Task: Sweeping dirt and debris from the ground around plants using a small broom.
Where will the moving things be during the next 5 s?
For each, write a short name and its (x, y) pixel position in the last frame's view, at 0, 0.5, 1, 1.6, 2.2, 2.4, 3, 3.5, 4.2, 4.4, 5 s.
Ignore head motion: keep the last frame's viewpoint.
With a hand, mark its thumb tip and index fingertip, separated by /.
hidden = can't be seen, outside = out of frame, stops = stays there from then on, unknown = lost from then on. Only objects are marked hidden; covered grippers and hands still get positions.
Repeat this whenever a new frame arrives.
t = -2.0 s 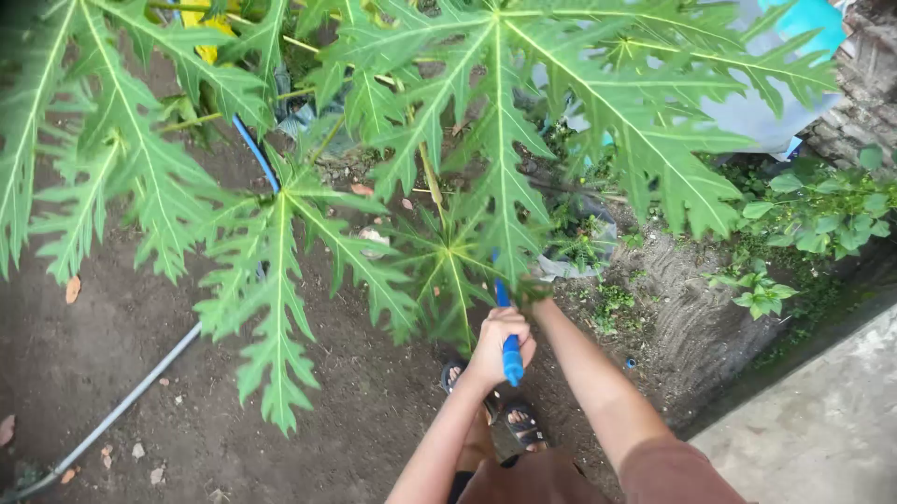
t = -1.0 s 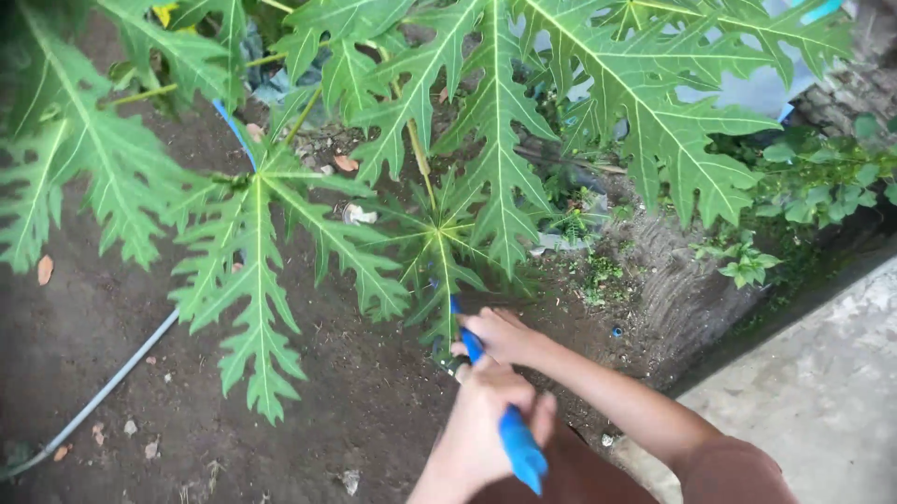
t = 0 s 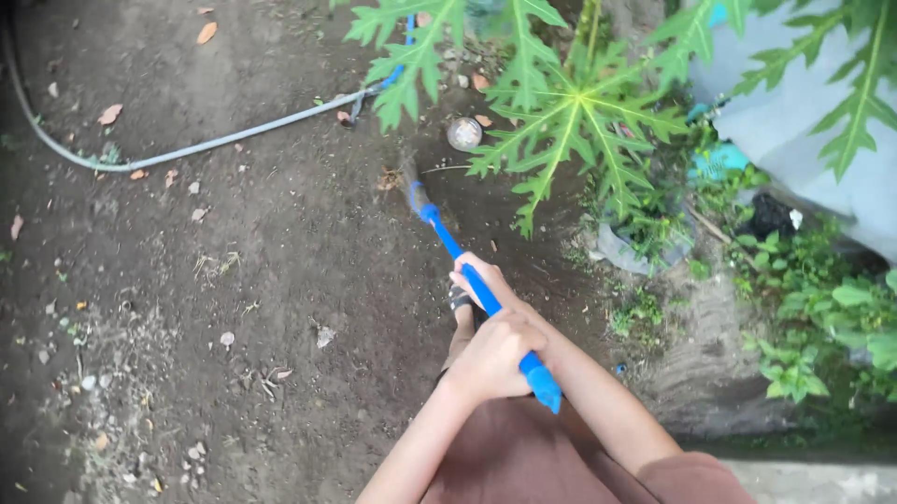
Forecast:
blue-handled broom: (472, 277) (482, 295) (281, 184) (322, 168) (248, 40) (331, 21) outside outside outside outside outside
dried papaya leaf with long stalk: (406, 176) (294, 127) stops
left hand: (549, 368)/(534, 362) (474, 335)/(447, 337) (316, 234)/(294, 241) (287, 194)/(264, 195) (257, 64)/(229, 72) (295, 13)/(266, 15) outside outside outside outside outside
right hand: (453, 279)/(456, 273) (473, 294)/(490, 292) (299, 204)/(310, 202) (341, 187)/(350, 184) (268, 82)/(281, 80) (349, 52)/(362, 54) outside outside outside outside outside

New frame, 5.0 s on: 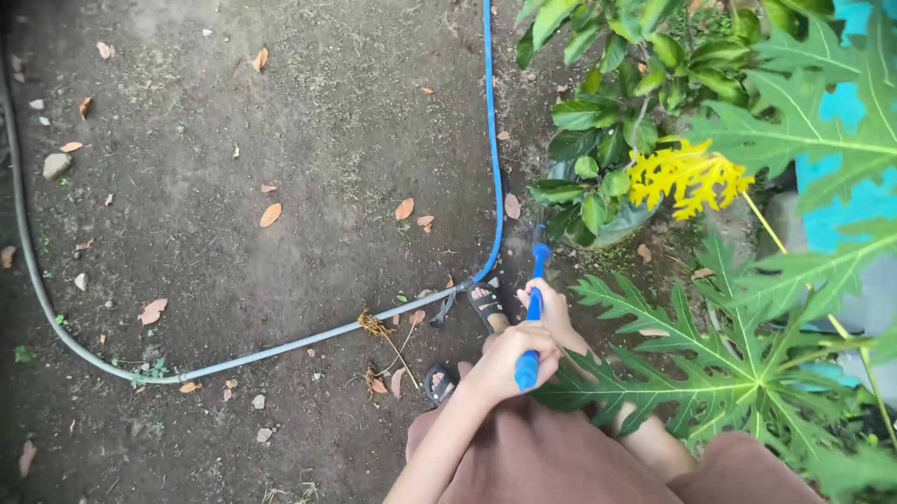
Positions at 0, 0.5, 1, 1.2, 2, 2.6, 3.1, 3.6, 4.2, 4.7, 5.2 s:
blue-handled broom: (534, 301) (552, 184) (542, 155) (548, 147) (432, 279) outside outside outside (355, 452) (360, 387) outside
dried papaya leaf with long stalk: (376, 328) (376, 328) (376, 328) (376, 328) (376, 328) (376, 328) outside outside (275, 449) (366, 258) (366, 258)
left hand: (556, 362)/(540, 366) (624, 241)/(602, 247) (642, 201)/(627, 202) (640, 183)/(627, 185) (582, 254)/(572, 266) (561, 492)/outside outside outside outside (384, 434)/(383, 476) outside
right hand: (515, 296)/(524, 292) (531, 203)/(539, 201) (520, 183)/(527, 178) (524, 180)/(531, 174) (432, 298)/(426, 292) outside/(502, 495) (462, 500)/(456, 477) outside (376, 433)/(372, 416) (391, 372)/(388, 355) (257, 493)/(256, 472)

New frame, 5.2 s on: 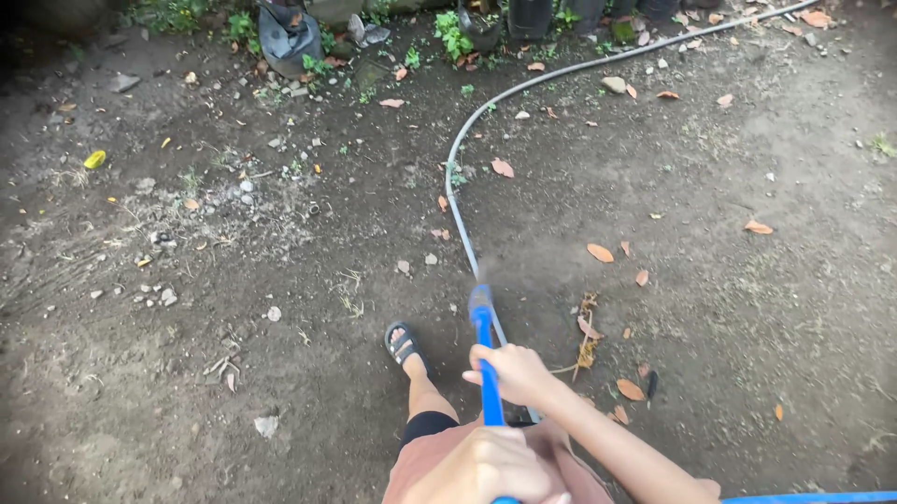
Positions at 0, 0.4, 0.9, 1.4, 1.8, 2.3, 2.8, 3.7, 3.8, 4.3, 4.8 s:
blue-handled broom: (488, 371) (345, 270) (313, 149) (272, 57) (308, 11) (239, 4) (239, 20) (132, 123) (123, 126) (138, 81) outside
left hand: (556, 479)/(522, 484) (390, 293)/(371, 292) (279, 183)/(247, 188) (308, 38)/(284, 36) outside outside outside (108, 87)/(87, 97) (82, 95)/(58, 107) (121, 68)/(95, 71) outside
right hand: (465, 377)/(480, 370) (346, 292)/(352, 289) (329, 188)/(346, 184) (276, 99)/(284, 99) (313, 60)/(328, 61) (243, 51)/(255, 55) (250, 69)/(267, 69) (165, 164)/(176, 160) (159, 166)/(174, 161) (166, 120)/(177, 120) (254, 34)/(265, 35)

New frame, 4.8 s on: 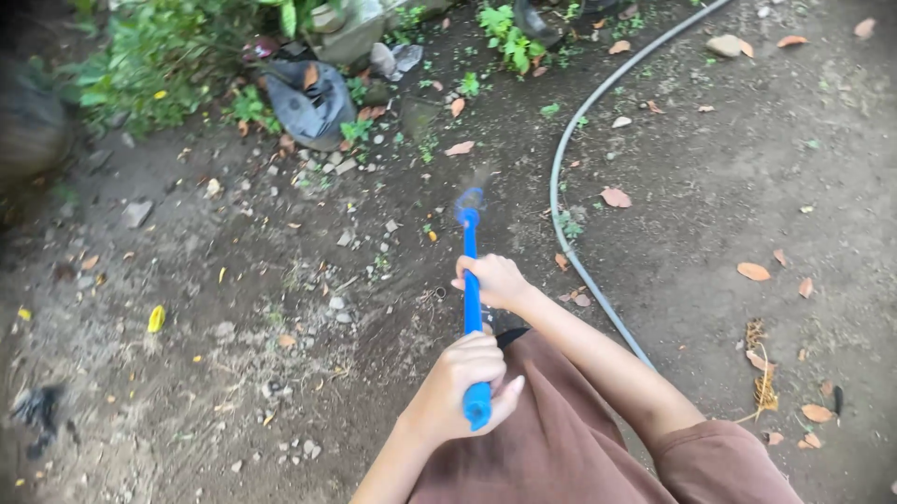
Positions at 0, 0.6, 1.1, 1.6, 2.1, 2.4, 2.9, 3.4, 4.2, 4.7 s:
blue-handled broom: (471, 287) (506, 165) (387, 43) outside outside outside outside (280, 24) (316, 35) outside
left hand: (516, 382)/(482, 390) (517, 204)/(488, 207) (409, 66)/(375, 54) outside outside outside (182, 6)/outside (238, 2)/outside (263, 21)/(238, 12) (273, 15)/outside
right hand: (454, 284)/(465, 278) (485, 185)/(496, 182) (378, 91)/(388, 93) (313, 40)/(324, 44) (288, 39)/(299, 47) (260, 18)/(273, 26) (270, 44)/(283, 50) (294, 79)/(304, 81) (328, 81)/(339, 84) (341, 45)/(352, 48)

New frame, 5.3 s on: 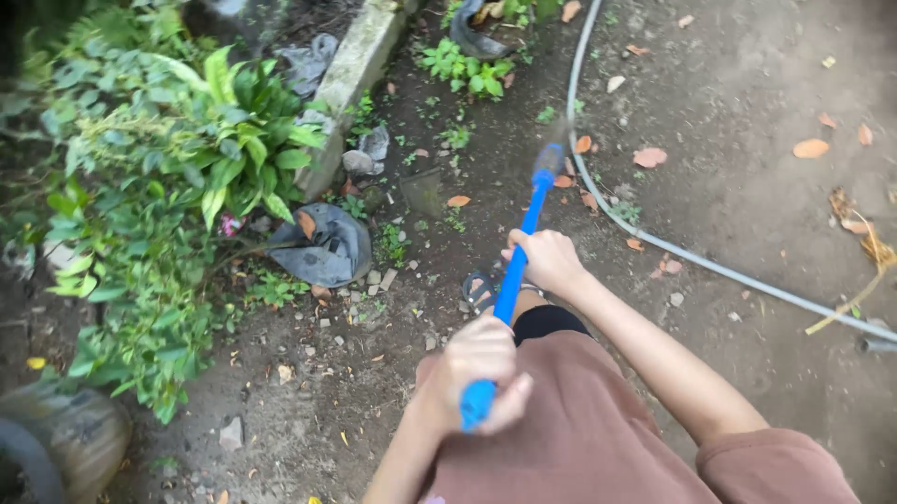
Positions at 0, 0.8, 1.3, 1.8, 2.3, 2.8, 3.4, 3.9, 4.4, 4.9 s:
blue-handled broom: (517, 262) (547, 253) (540, 176) (650, 39) (601, 12) outside outside outside outside outside
left hand: (525, 385)/(492, 392) (571, 379)/(533, 377) (648, 281)/(618, 274) (737, 65)/(683, 61) (712, 20)/(683, 21) outside outside outside outside outside
right hand: (505, 257)/(519, 253) (523, 254)/(536, 253) (510, 195)/(517, 193) (594, 95)/(606, 97) (552, 57)/(560, 62) outside/(642, 1) (669, 12)/(683, 16) outside outside outside

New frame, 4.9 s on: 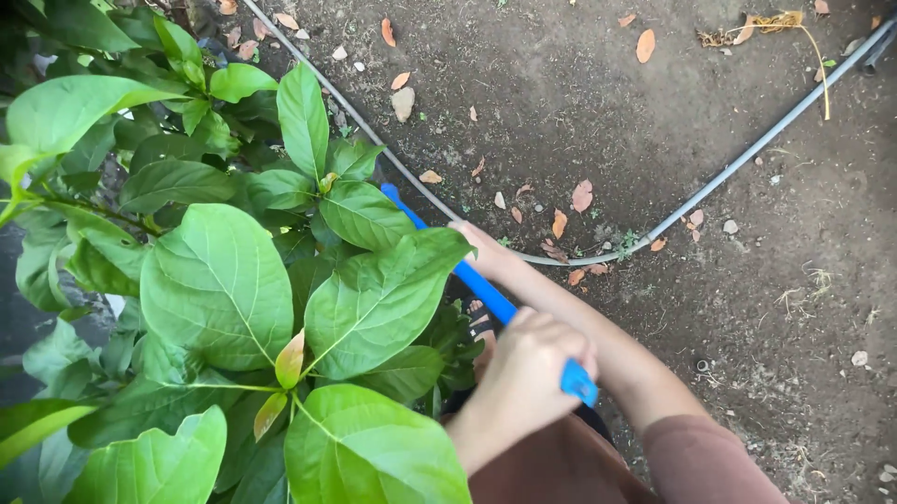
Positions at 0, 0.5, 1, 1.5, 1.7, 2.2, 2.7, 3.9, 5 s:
blue-handled broom: (474, 280) (511, 276) (718, 411) (713, 437) (793, 453) outside outside outside outside
left hand: (589, 372)/(577, 374) (593, 412)/(557, 425) outside outside outside outside outside outside outside
right hand: (442, 258)/(443, 247) (479, 269)/(493, 263) (650, 369)/(668, 378) (643, 387)/(647, 394) (705, 394)/(711, 399) (817, 323)/(821, 332) outside outside outside

